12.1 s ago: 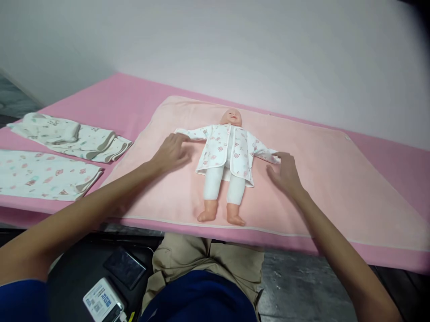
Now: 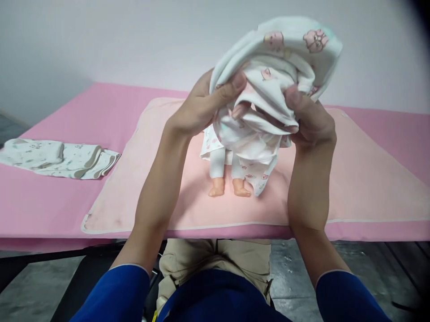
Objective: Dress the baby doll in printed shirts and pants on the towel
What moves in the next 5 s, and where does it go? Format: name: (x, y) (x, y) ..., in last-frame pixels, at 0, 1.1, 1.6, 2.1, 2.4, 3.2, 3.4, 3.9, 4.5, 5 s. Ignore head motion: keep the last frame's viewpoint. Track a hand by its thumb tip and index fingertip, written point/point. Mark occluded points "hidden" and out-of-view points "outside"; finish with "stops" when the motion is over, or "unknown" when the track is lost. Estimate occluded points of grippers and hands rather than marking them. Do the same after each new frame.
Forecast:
white baby pants with pink print: (265, 98) (234, 205) (237, 188) (238, 186) (237, 186) (233, 184) stops
left hand: (246, 71)/(246, 95) (210, 198)/(208, 195) (213, 177)/(211, 171) (244, 174)/(238, 170) (237, 166)/(238, 166) (236, 166)/(239, 166) (238, 162)/(238, 165) (239, 180)/(242, 174) (232, 170)/(240, 166) (231, 175)/(231, 174)
right hand: (286, 87)/(258, 103) (220, 200)/(222, 184) (231, 178)/(231, 173) (246, 164)/(238, 157) (246, 166)/(242, 172) (242, 195)/(238, 186) (240, 198)/(230, 181) (236, 176)/(238, 168) (246, 172)/(237, 170) (246, 162)/(234, 162)

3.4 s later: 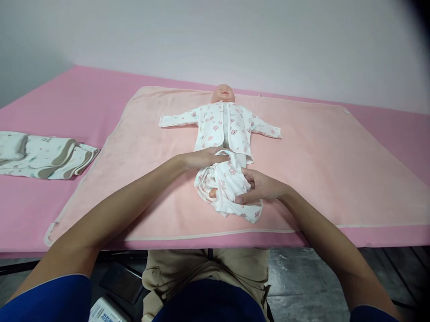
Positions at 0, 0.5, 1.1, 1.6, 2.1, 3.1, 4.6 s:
white baby pants with pink print: (230, 186) (230, 185) (229, 188) (228, 187) (227, 189) (230, 181) (243, 194)
left hand: (237, 162)/(236, 165) (237, 184)/(241, 176) (230, 172)/(238, 167) (228, 178)/(228, 176) (229, 174)/(238, 168) (227, 179)/(238, 168) (242, 189)/(243, 176)
right hand: (239, 205)/(227, 184) (234, 179)/(236, 169) (246, 175)/(235, 172) (246, 163)/(232, 162) (246, 194)/(234, 185) (243, 179)/(227, 173) (258, 190)/(260, 190)

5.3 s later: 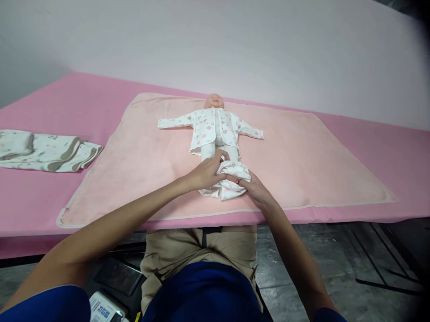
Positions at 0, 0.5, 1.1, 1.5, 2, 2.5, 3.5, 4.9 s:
white baby pants with pink print: (230, 180) (228, 175) (230, 175) (226, 174) (226, 174) (226, 174) (223, 171) (217, 156)
left hand: (225, 175)/(228, 161) (225, 172)/(228, 163) (224, 173)/(226, 164) (218, 156)/(210, 149) (184, 124)/(187, 134) (218, 154)/(217, 154) (212, 156)/(208, 158) (208, 126)/(201, 135)
right hand: (234, 181)/(232, 167) (237, 171)/(231, 164) (235, 177)/(237, 163) (245, 152)/(243, 152) (249, 131)/(251, 136) (233, 149)/(233, 154) (231, 147)/(228, 153) (224, 126)/(230, 137)

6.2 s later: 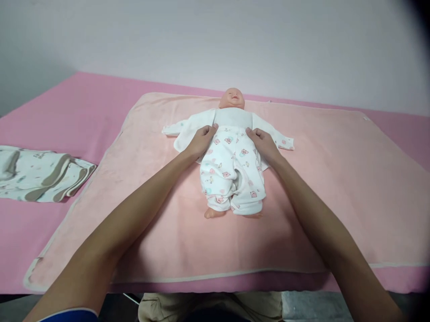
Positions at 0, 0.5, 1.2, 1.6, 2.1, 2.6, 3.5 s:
white baby pants with pink print: (232, 168) (234, 168) (233, 165) (233, 163) (233, 162) (237, 160) (237, 167)

